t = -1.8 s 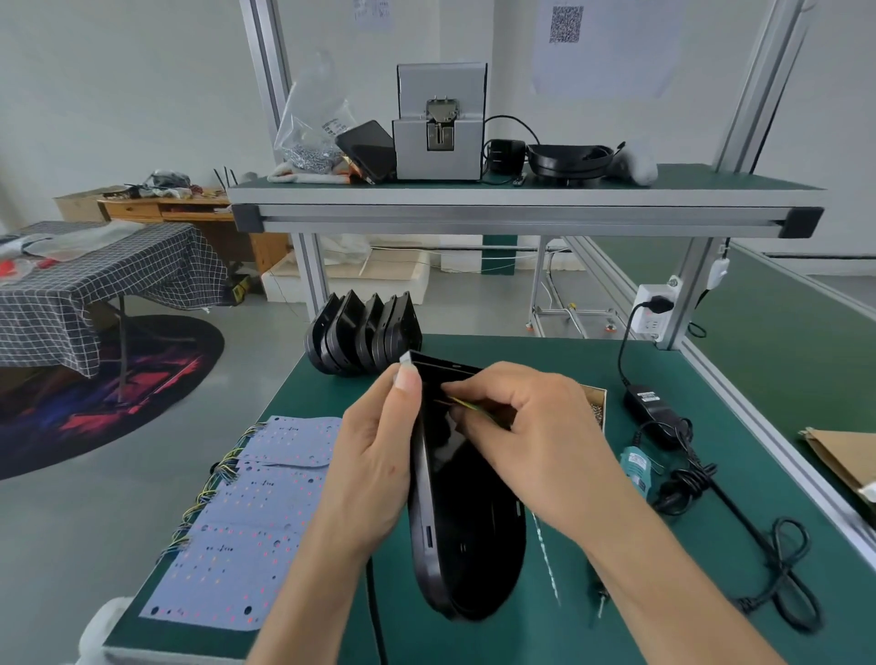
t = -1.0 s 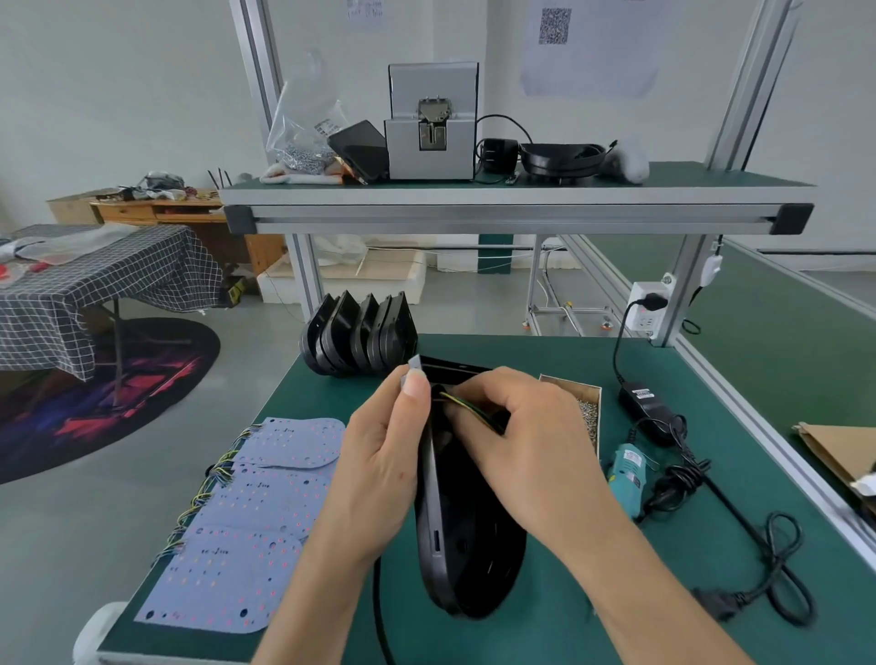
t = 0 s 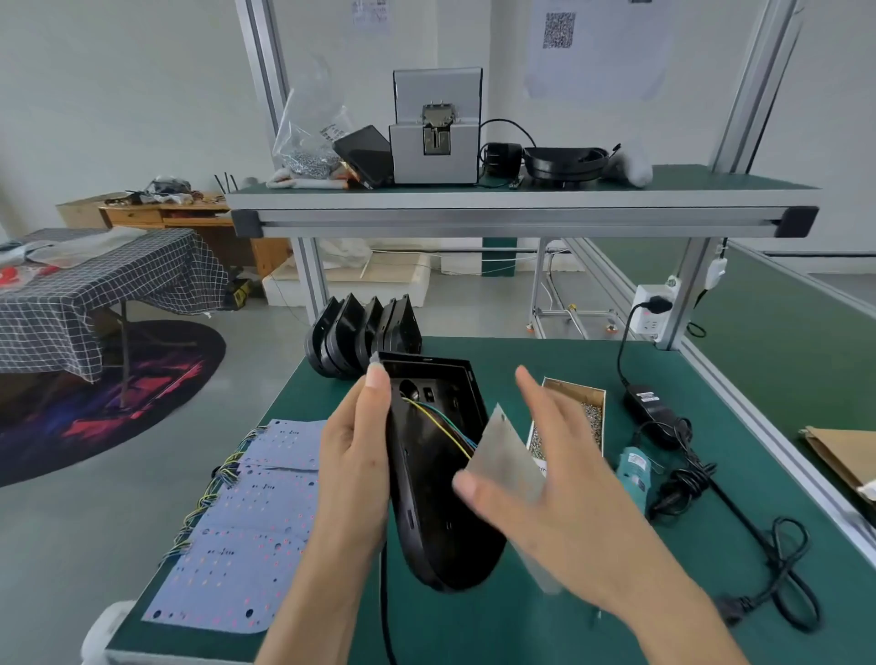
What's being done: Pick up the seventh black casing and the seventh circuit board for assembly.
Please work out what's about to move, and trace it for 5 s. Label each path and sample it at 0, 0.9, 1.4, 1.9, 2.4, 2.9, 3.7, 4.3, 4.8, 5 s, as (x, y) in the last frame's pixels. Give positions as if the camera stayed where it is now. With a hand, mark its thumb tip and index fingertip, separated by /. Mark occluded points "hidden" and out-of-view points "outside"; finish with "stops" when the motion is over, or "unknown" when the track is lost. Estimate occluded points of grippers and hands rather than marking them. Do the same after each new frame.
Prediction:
black plastic casing: (438, 473) (426, 516) (417, 513) (420, 513) (424, 511) (466, 508) (505, 523) (552, 540) (505, 537) (496, 508)
white LED circuit board with cable: (513, 480) (516, 546) (478, 509) (469, 511) (470, 507) (481, 491) (521, 489) hidden hidden hidden
left hand: (377, 367)/(391, 426) (424, 389)/(458, 421) (427, 394)/(466, 410) (419, 404)/(473, 430) (419, 409)/(467, 415) (424, 411)/(443, 407) (438, 433)/(439, 471) (433, 442)/(425, 504) (487, 460)/(484, 435) (474, 452)/(488, 419)
right hand: (456, 487)/(519, 357) (503, 460)/(473, 449) (498, 413)/(510, 389) (504, 417)/(509, 385) (514, 422)/(522, 391) (438, 490)/(530, 388) (492, 534)/(550, 395) (546, 530)/(532, 426) (538, 513)/(489, 477) (567, 477)/(587, 409)

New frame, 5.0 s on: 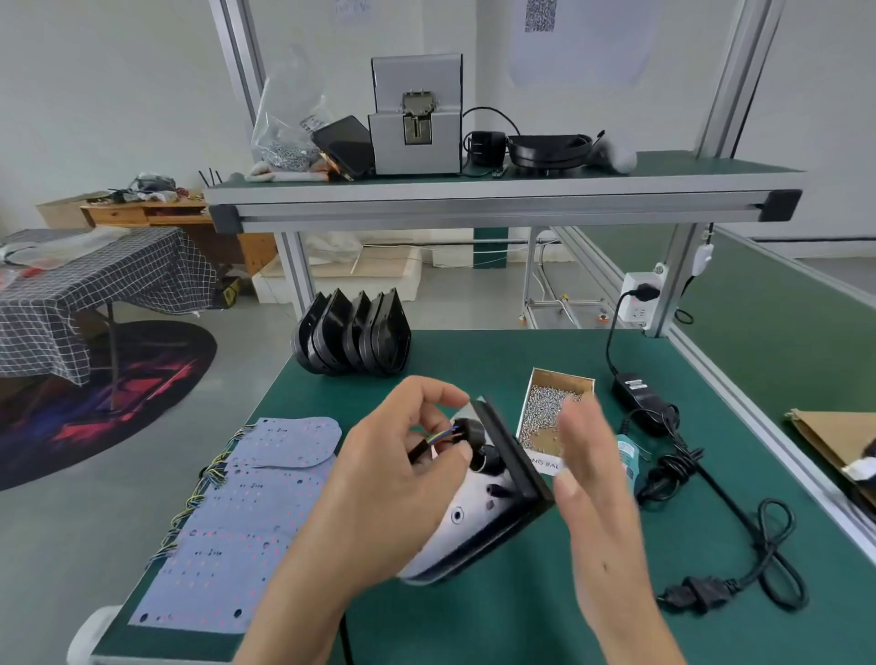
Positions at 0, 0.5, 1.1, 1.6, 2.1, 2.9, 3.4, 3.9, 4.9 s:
black plastic casing: (479, 500) (482, 548) (512, 556) (483, 563) (488, 566) (472, 581) (481, 574) (450, 531) (475, 533)
white LED circuit board with cable: hidden hidden hidden hidden hidden hidden hidden (457, 542) (472, 533)
left hand: (457, 445)/(470, 411) (454, 429)/(458, 422) (477, 410)/(484, 408) (468, 416)/(467, 405) (480, 429)/(478, 421) (469, 429)/(454, 415) (470, 427)/(456, 414) (406, 378)/(404, 375) (442, 470)/(445, 444)
right hand: (550, 468)/(571, 398) (457, 461)/(450, 453) (488, 450)/(444, 435) (470, 501)/(454, 488) (472, 524)/(451, 494) (458, 534)/(444, 519) (464, 537)/(451, 527) (496, 485)/(479, 468) (458, 447)/(488, 390)

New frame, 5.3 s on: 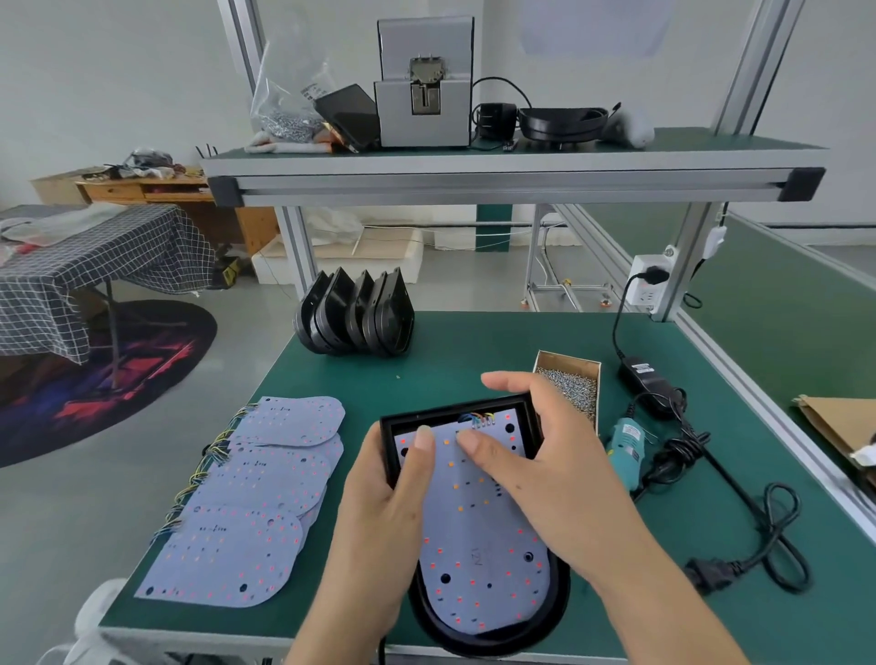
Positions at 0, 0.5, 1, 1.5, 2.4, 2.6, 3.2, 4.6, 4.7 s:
black plastic casing: (479, 524) (472, 532) (483, 528) (482, 527) (473, 522) (482, 518) (495, 482) (492, 513) (499, 523)
white LED circuit board with cable: (476, 524) (469, 532) (483, 526) (482, 527) (473, 522) (482, 518) (490, 507) hidden hidden
left hand: (426, 425)/(444, 424) (429, 427)/(434, 434) (440, 441)/(443, 423) (434, 441)/(443, 419) (442, 443)/(431, 427) (451, 441)/(436, 424) (482, 470)/(466, 450) (521, 515)/(500, 471) (536, 540)/(505, 472)
right hand: (463, 432)/(482, 379) (468, 429)/(474, 400) (478, 425)/(484, 406) (473, 422)/(485, 407) (475, 432)/(474, 425) (485, 428)/(481, 424) (482, 458)/(501, 365) (484, 424)/(495, 479) (488, 442)/(496, 480)

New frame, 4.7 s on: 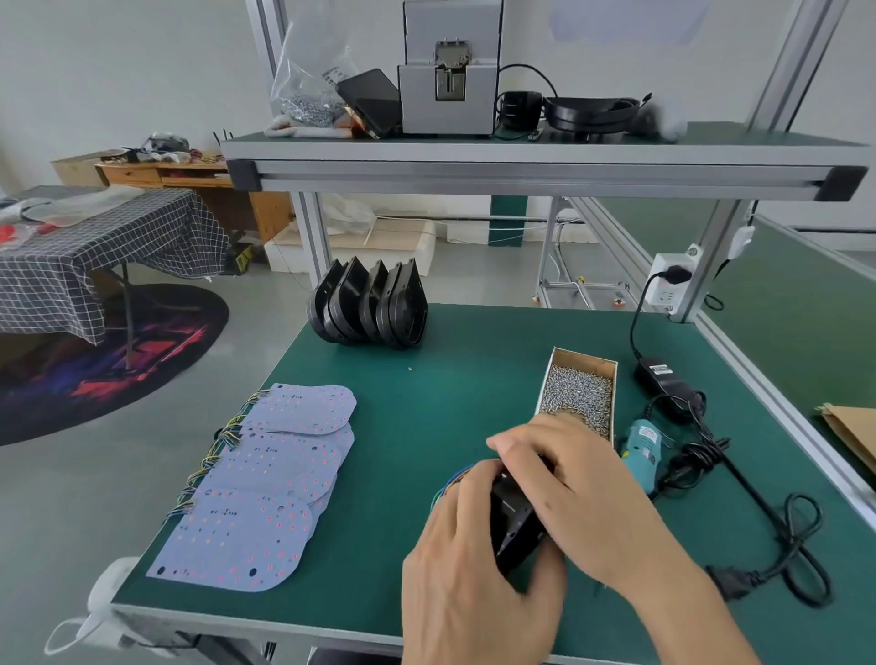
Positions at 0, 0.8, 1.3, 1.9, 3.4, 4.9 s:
black plastic casing: (515, 521) (524, 559) (525, 555) (517, 535) (531, 518) hidden
left hand: (553, 540)/(524, 470) (505, 493)/(488, 502) (506, 497)/(487, 489) (493, 495)/(471, 489) (458, 461)/(492, 447) unknown
right hand: (506, 438)/(512, 477) (522, 491)/(502, 484) (528, 491)/(503, 484) (531, 506)/(539, 414) (495, 499)/(527, 446) unknown

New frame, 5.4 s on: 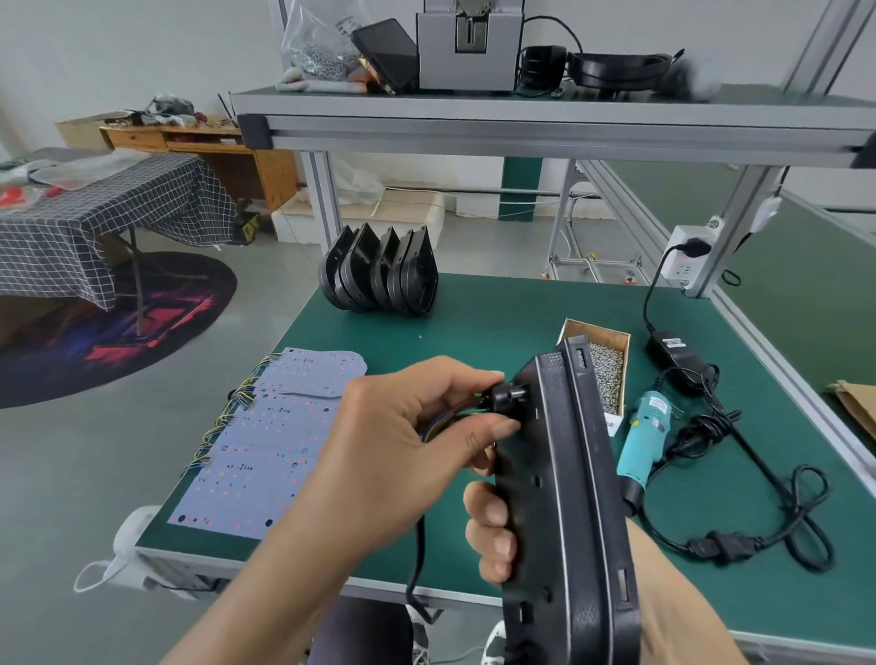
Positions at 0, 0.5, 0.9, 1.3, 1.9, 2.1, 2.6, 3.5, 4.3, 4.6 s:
black plastic casing: hidden hidden (516, 456) (524, 460) (548, 480) (540, 479) (548, 481) (528, 436) (509, 471) (493, 473)

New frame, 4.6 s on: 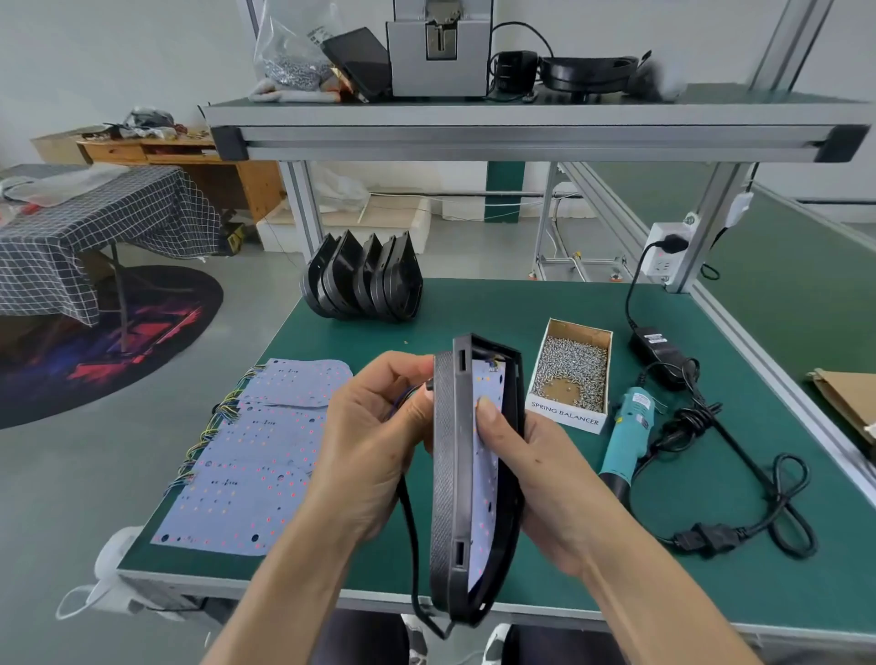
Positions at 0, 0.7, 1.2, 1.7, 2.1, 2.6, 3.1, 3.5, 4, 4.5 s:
black plastic casing: (474, 477) (465, 455) (454, 488) (450, 488) (490, 476) (501, 492) (524, 491) (535, 472) (528, 476) (525, 481)
white LED circuit board with cable: (483, 480) (463, 455) (452, 488) (450, 488) (487, 476) (501, 492) (528, 491) (541, 473) (536, 479) (532, 485)
left hand: (448, 386)/(450, 377) (338, 393)/(383, 379) (419, 413)/(428, 415) (418, 407)/(415, 409) (399, 405)/(434, 396) (450, 395)/(466, 405) (473, 416)/(482, 406) (463, 381)/(477, 379) (464, 383)/(478, 375) (463, 389)/(480, 376)
right hand: (469, 399)/(438, 417) (478, 390)/(485, 412) (460, 415)/(488, 453) (448, 439)/(464, 444) (484, 426)/(479, 418) (504, 439)/(478, 440) (523, 436)/(493, 437) (532, 418)/(495, 423) (523, 418)/(486, 425) (519, 424)/(479, 440)

